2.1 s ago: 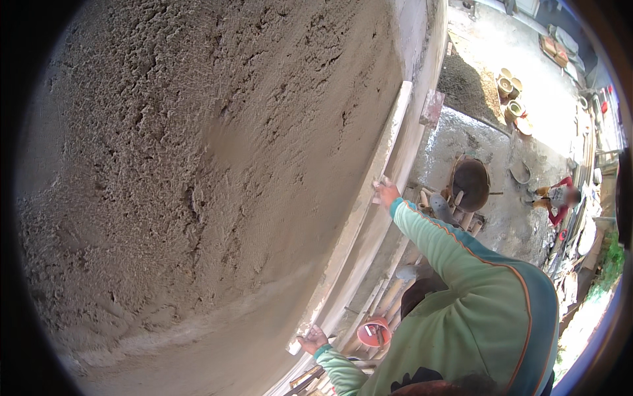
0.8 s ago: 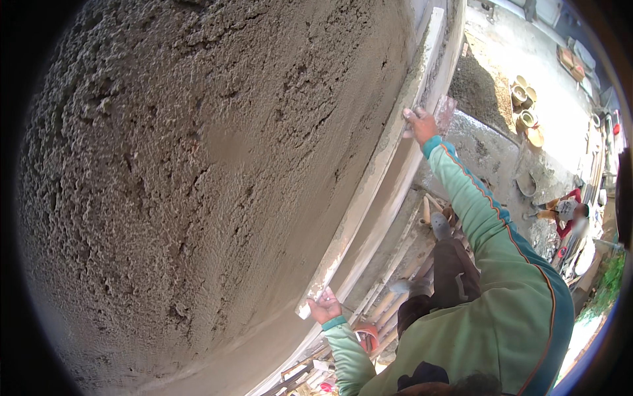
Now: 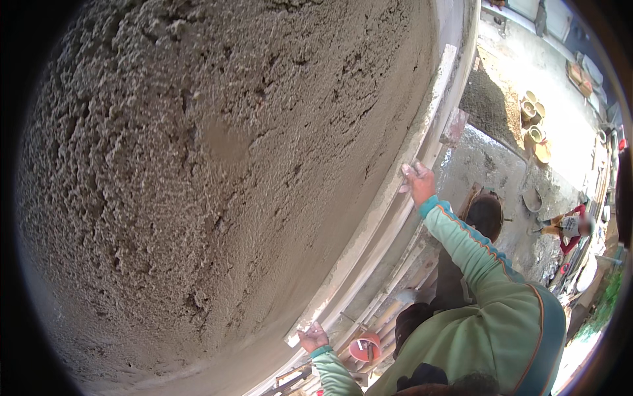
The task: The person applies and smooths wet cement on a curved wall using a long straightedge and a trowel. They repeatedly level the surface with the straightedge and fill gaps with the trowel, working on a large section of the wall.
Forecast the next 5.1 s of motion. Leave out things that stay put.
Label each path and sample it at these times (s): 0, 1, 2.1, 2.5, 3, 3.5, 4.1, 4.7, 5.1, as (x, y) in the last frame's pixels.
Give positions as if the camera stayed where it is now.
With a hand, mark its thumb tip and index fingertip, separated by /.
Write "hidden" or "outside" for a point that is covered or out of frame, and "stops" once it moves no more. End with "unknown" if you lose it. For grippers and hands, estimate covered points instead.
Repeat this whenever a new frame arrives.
long metal straightedge: (390, 193) (376, 209) (401, 129) (398, 121) (365, 229) (353, 259) (410, 143) (373, 211) (336, 275)
left hand: (292, 333)/(302, 325) (284, 340)/(292, 330) (282, 333)/(291, 320) (307, 298)/(312, 279) (277, 350)/(283, 341) (262, 364)/(269, 359) (308, 307)/(315, 296) (290, 333)/(297, 323) (257, 373)/(262, 367)
right hand: (403, 168)/(408, 161) (395, 176)/(402, 169) (423, 85)/(426, 83) (443, 7)/(438, 10) (393, 176)/(393, 180) (369, 228)/(380, 222) (435, 69)/(440, 73) (422, 111)/(422, 115) (376, 214)/(379, 221)

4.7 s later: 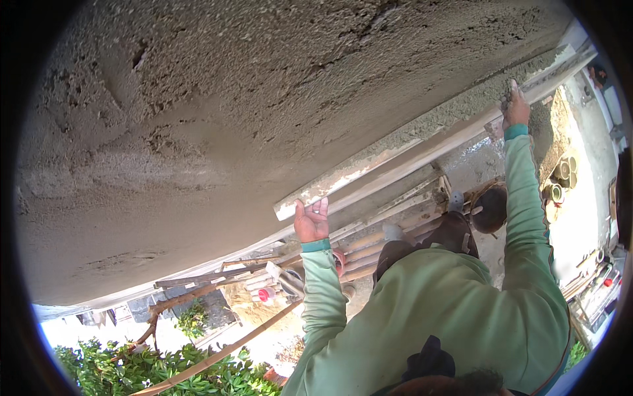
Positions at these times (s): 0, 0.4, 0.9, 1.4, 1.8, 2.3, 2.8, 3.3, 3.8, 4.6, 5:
long metal straightedge: (440, 121) (373, 160) (414, 131) (471, 85) (434, 120) (423, 135) (453, 103) (453, 94) (446, 136) (476, 152) (417, 211)
left hand: (292, 201)/(302, 195) (232, 237)/(239, 232) (285, 210)/(289, 207) (362, 157)/(370, 157) (305, 200)/(308, 195) (285, 214)/(291, 208) (292, 206)/(300, 199) (295, 203)/(303, 187) (285, 218)/(292, 204) (343, 231)/(353, 222) (294, 250)/(299, 237)
right hand: (510, 82)/(507, 85) (435, 128)/(432, 136) (519, 84)/(511, 83) (575, 44)/(574, 37) (528, 76)/(523, 76) (501, 91)/(500, 93) (554, 49)/(545, 48) unknown

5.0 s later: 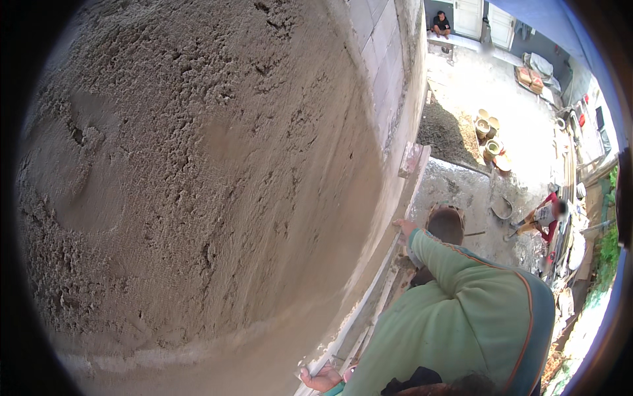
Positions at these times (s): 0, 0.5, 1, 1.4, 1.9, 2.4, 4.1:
long metal straightedge: (384, 269) (368, 273) (345, 310) (338, 329) (348, 298) (361, 282) (356, 212)
left hand: (302, 370)/(301, 358) (293, 374)/(284, 363) (310, 356)/(294, 348) (307, 351)/(293, 344) (278, 367)/(271, 357) outside/(261, 387) (314, 313)/(318, 306)
right hand: (393, 221)/(394, 223) (391, 230)/(390, 230) (442, 229)/(443, 228) (454, 246)/(454, 247) (394, 248)/(400, 251) (382, 227)/(380, 232) (364, 174)/(371, 173)

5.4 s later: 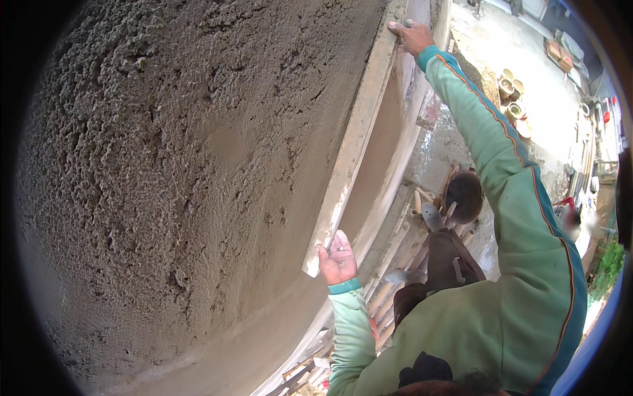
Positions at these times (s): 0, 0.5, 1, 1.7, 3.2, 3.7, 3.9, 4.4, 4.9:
long metal straightedge: (364, 111) (350, 218) (352, 158) (362, 88) (343, 35) (344, 155) (341, 205) (342, 218) (360, 153)
left hand: (314, 251)/(322, 239) (282, 336)/(289, 329) (282, 317)/(288, 310) (292, 275)/(299, 260) (276, 277)/(284, 255) (264, 346)/(267, 335) (258, 361)/(260, 355) (253, 369)/(257, 364) (261, 344)/(267, 338)
right hand: (389, 28)/(400, 33) (354, 208)/(359, 202) (357, 142)/(360, 136) (382, 28)/(395, 29) outside (363, 115)/(372, 106) (346, 191)/(355, 180) (339, 221)/(347, 211) (371, 124)/(379, 119)

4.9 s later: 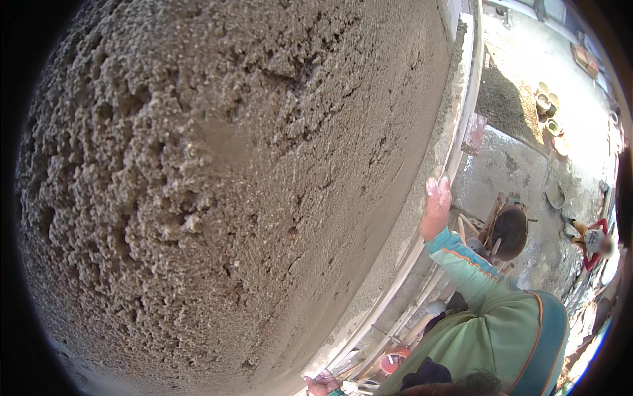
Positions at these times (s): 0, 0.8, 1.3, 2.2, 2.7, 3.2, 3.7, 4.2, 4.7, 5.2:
long metal straightedge: (415, 206) (391, 262) (409, 201) (387, 240) (405, 194) (382, 120) (388, 256) (391, 253) (339, 313) (354, 302)
left hand: (300, 376)/(306, 370) (288, 389)/(293, 384) (297, 376)/(302, 372) (284, 393)/(287, 385) (296, 388)/(295, 381) (306, 370)/(306, 353) (297, 387)/(299, 383) outside/(286, 395) outside/(280, 393) outside/(286, 395)
right hand: (431, 186)/(437, 175) (393, 264)/(401, 253) (421, 197)/(424, 182) (394, 241)/(405, 221) (417, 181)/(417, 161) outside (406, 218)/(417, 203) (419, 185)/(428, 168) (450, 40)/(429, 42) (415, 190)/(416, 177)

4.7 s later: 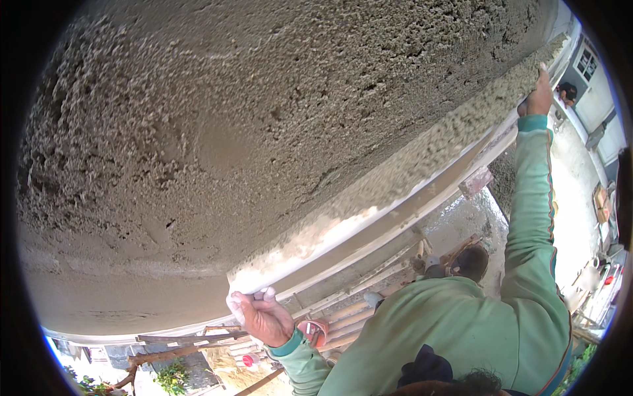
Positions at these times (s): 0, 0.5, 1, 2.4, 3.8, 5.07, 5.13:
long metal straightedge: (425, 161) (398, 191) (390, 185) (460, 46) hidden (428, 259) (427, 256)
left hand: (235, 298)/(237, 286) (218, 309)/(220, 304) (201, 315)/(201, 309) (180, 306)/(156, 305) (142, 305)/(117, 306) (331, 325)/(344, 313) (329, 322)/(350, 307)
right hand: (541, 66)/(528, 60) (482, 129)/(476, 130) (470, 128)/(471, 123) unknown

